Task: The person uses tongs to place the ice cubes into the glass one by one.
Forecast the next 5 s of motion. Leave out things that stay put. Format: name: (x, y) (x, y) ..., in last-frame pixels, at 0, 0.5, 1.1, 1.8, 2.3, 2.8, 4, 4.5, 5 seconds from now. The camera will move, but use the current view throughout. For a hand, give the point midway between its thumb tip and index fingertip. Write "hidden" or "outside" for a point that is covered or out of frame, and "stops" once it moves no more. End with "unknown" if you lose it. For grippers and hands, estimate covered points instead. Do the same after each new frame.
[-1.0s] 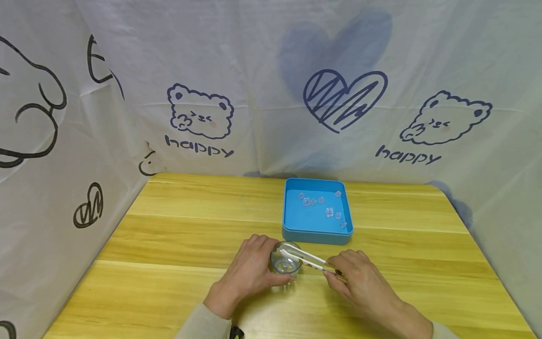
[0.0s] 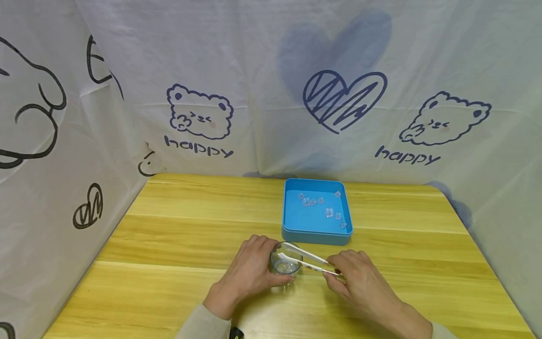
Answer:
white and gold tongs: (312, 261) (324, 244) (344, 213) (348, 217) (340, 216) (338, 215) (335, 220) (334, 220) (334, 215)
clear ice cube: (329, 213) (329, 213) (329, 213) (329, 213) (327, 211) (325, 211) (320, 215) (320, 214) (318, 210)
right hand: (321, 264) (333, 249) (353, 222) (355, 226) (348, 225) stops

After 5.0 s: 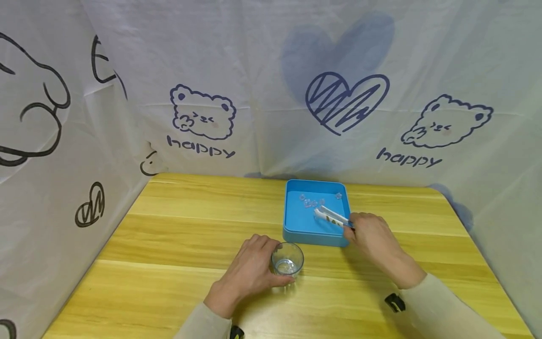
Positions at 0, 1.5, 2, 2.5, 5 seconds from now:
white and gold tongs: (335, 217) (319, 251) (316, 256) stops
clear ice cube: (319, 211) (291, 240) (287, 246) (286, 246) (287, 264)
right hand: (346, 227) (330, 260) (326, 265) stops

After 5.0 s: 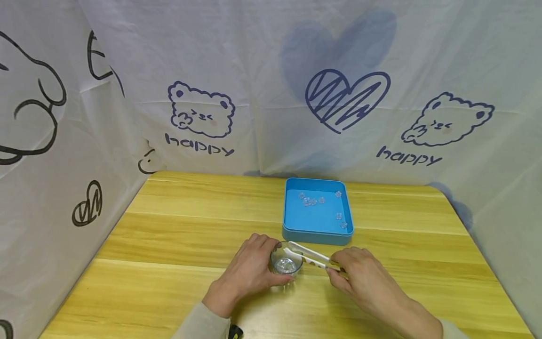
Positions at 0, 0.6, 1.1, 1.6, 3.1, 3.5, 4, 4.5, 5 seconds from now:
white and gold tongs: (314, 258) (320, 249) (345, 220) (355, 218) (341, 219) (344, 217) (341, 220) (335, 223) (340, 216)
clear ice cube: (339, 216) (339, 216) (339, 216) (339, 216) (334, 217) (332, 217) (332, 217) (323, 219) (322, 220)
right hand: (324, 264) (328, 256) (353, 231) (362, 230) (348, 229) (349, 227) (346, 231) (343, 232) (348, 227)

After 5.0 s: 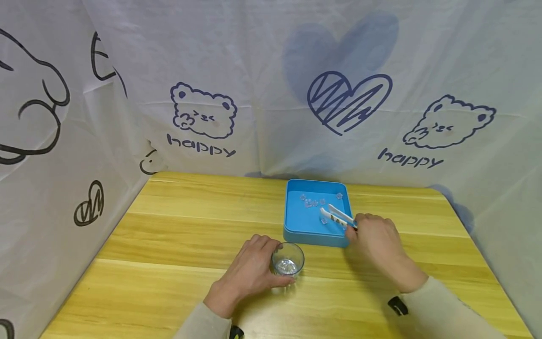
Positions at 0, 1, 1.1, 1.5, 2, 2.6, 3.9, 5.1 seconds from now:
white and gold tongs: (341, 218) (341, 225) (341, 225) (340, 221) (337, 221) (323, 242) (319, 258) (318, 257)
clear ice cube: (324, 221) (326, 220) (326, 220) (324, 214) (317, 210) (296, 230) (291, 248) (288, 264)
right hand: (350, 228) (349, 233) (349, 233) (349, 231) (346, 234) (334, 251) (329, 264) (328, 263)

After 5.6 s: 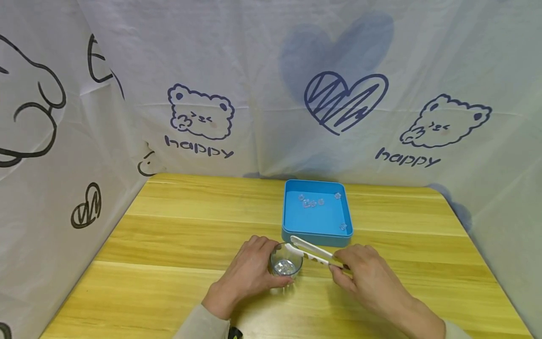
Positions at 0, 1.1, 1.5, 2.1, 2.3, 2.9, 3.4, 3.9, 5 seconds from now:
white and gold tongs: (318, 253) (344, 226) (355, 221) (349, 223) (345, 222) (342, 225) (344, 224) (339, 222) (338, 216)
clear ice cube: (343, 227) (343, 227) (343, 227) (343, 227) (342, 227) (340, 227) (338, 228) (330, 222) (327, 214)
right hand: (328, 260) (353, 233) (364, 229) (356, 231) (351, 230) (345, 233) (347, 231) (342, 231) (340, 219)

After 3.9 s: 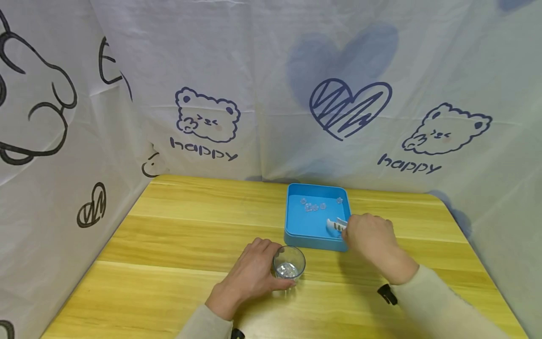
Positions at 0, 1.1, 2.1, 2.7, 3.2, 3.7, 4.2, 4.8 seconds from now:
clear ice cube: (333, 226) (329, 218) (326, 216) stops
right hand: (345, 235) (343, 223) (348, 227) stops

